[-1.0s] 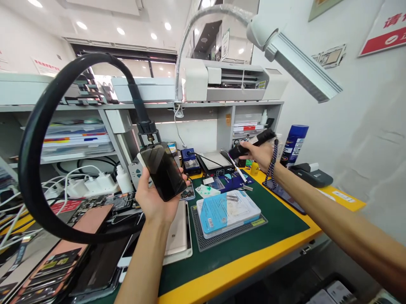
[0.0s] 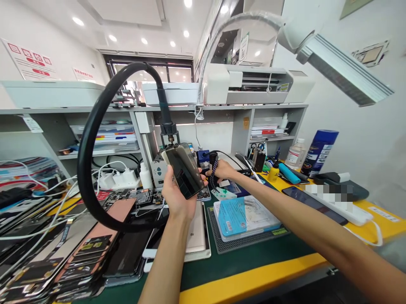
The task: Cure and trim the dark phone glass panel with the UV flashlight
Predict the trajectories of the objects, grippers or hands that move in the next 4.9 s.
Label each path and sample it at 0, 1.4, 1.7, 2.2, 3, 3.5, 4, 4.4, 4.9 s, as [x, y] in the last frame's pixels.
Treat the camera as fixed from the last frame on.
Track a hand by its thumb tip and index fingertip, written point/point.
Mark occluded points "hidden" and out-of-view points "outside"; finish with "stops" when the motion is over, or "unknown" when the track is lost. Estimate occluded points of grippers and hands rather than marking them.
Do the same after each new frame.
black UV flashlight with lanyard: [214, 162] hidden [227, 152] stops
dark phone glass panel: [185, 171] [215, 168] [231, 171] [236, 172] [254, 177] [246, 178] [241, 189] [238, 189] [238, 180]
silvery-gold reflective phone panel: hidden hidden [220, 181] [220, 182] [208, 176] [207, 176] [201, 177] [200, 177] [205, 175]
right hand: [206, 170]/[207, 170] [223, 178]/[219, 169] [235, 178]/[224, 171] [237, 175]/[228, 169] [256, 154]/[236, 166] [248, 162]/[235, 171] [241, 170]/[226, 176] [234, 185]/[226, 184] [237, 173]/[228, 177]

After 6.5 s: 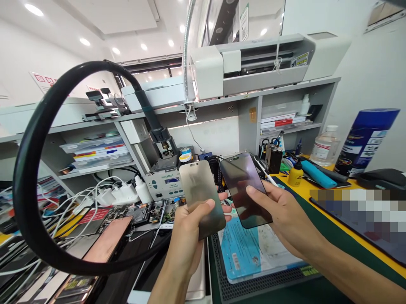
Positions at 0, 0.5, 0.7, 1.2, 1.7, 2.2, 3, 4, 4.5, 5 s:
dark phone glass panel: [246, 190] [248, 190] [249, 191] [248, 192] [255, 184] [253, 186] [245, 192] [261, 188] [241, 223] [237, 223]
silvery-gold reflective phone panel: [202, 198] [208, 199] [210, 199] [210, 200] [207, 198] [208, 199] [208, 198] [209, 198] [178, 187] [175, 189]
left hand: [216, 197]/[222, 195] [224, 200]/[231, 201] [225, 203]/[232, 204] [225, 202]/[230, 207] [223, 197]/[228, 199] [221, 195]/[227, 199] [226, 199]/[227, 206] [223, 195]/[229, 199] [207, 193]/[202, 183] [203, 193]/[202, 187]
right hand: [247, 184]/[234, 182] [249, 187]/[237, 184] [249, 188]/[236, 186] [254, 186]/[237, 186] [261, 168]/[240, 174] [262, 178]/[235, 179] [242, 205]/[256, 178] [275, 177]/[244, 186] [248, 196]/[221, 222] [247, 198]/[217, 226]

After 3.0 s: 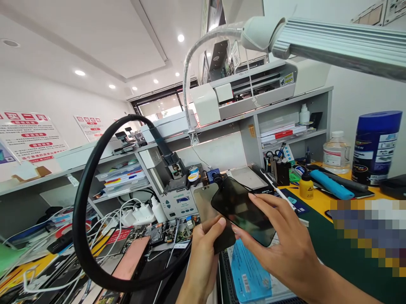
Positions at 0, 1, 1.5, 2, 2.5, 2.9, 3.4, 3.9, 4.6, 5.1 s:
dark phone glass panel: [243, 210] [254, 206] [242, 240] [238, 241] [241, 240] [239, 236] [254, 201] [265, 190] [261, 189] [271, 181]
silvery-gold reflective phone panel: [213, 217] [212, 217] [185, 208] [183, 209] [186, 209] [185, 213] [196, 214] [208, 233] [205, 251] [232, 272]
left hand: [228, 217]/[230, 224] [224, 214]/[231, 217] [208, 213]/[205, 203] [205, 213]/[205, 207] [207, 215]/[204, 208] [191, 210]/[196, 203] [200, 214]/[206, 207] [214, 233]/[219, 230] [209, 248]/[208, 241] [235, 252]/[228, 261]
right hand: [242, 223]/[250, 197] [266, 196]/[240, 205] [247, 214]/[224, 240] [246, 215]/[220, 244] [248, 216]/[222, 242] [248, 214]/[224, 237] [261, 192]/[240, 204] [275, 180]/[251, 189] [271, 179]/[249, 188] [283, 171]/[266, 180]

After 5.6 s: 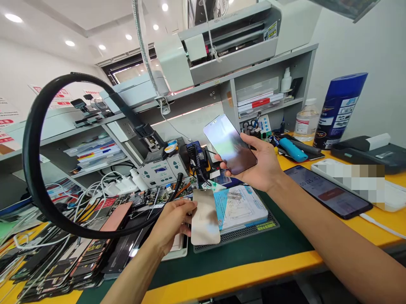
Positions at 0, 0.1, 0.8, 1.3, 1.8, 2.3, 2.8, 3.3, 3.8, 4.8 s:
dark phone glass panel: [230, 144] [230, 145] [231, 145] [244, 133] [259, 123] [259, 124] [235, 141] [213, 168] [206, 172] [175, 171]
silvery-gold reflective phone panel: [205, 217] [206, 217] [206, 226] stops
left hand: [201, 201]/[198, 208] [200, 201]/[197, 208] [236, 199]/[235, 189] [240, 193]/[236, 193] [229, 169]/[224, 176] [242, 170]/[238, 170] [226, 168]/[222, 174] [204, 176]/[210, 162] [193, 171]/[193, 179] [164, 176]/[177, 167]
right hand: [239, 136]/[224, 143] [239, 136]/[222, 143] [239, 135]/[221, 145] [256, 124]/[238, 132] [274, 115]/[252, 121] [273, 115]/[250, 121] [246, 131]/[229, 139] [222, 154]/[205, 165] [214, 161]/[194, 173] [192, 175]/[198, 183]

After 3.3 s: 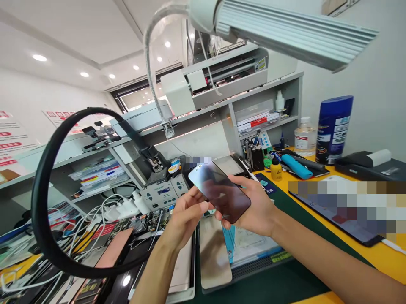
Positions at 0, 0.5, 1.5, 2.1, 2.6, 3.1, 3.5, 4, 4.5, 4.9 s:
dark phone glass panel: [219, 193] [212, 197] [180, 197] [178, 198] [186, 198] [183, 199] [189, 199] [183, 199] stops
left hand: [211, 203]/[216, 187] [199, 196]/[199, 204] [170, 204]/[182, 192] [162, 197]/[187, 186] [170, 200]/[190, 186] [168, 199]/[187, 187] [175, 204]/[196, 187] [165, 197]/[187, 189] [163, 196]/[186, 186] [163, 196]/[193, 186]
right hand: [227, 177]/[212, 190] [219, 186]/[200, 198] [198, 201]/[205, 208] [197, 225]/[199, 237] [183, 231]/[191, 253] [184, 255]/[196, 264] [183, 232]/[193, 273] [186, 246]/[199, 262] [188, 239]/[198, 257] [191, 239]/[198, 251]

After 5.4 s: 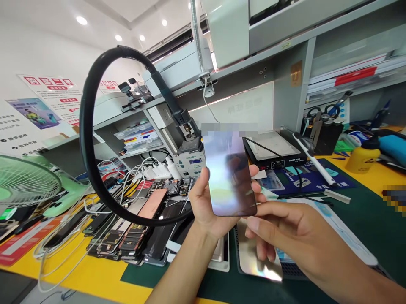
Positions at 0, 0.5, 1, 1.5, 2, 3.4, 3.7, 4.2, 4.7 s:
dark phone glass panel: [229, 172] [229, 172] [229, 173] [229, 173] [229, 172] [249, 199] stops
left hand: [203, 165]/[248, 167] [203, 164]/[247, 164] [206, 162]/[241, 158] [207, 163]/[239, 156] [207, 162]/[239, 156] [225, 175]/[281, 211] [227, 177]/[278, 206] [223, 179]/[266, 215] [227, 175]/[276, 221]
right hand: [245, 221]/[246, 238] [250, 214]/[250, 237] [253, 208]/[253, 232] [252, 204]/[253, 229] [253, 203]/[253, 228] [309, 158]/[293, 172] [309, 165]/[298, 179] [314, 170]/[303, 188] [317, 172]/[305, 189]

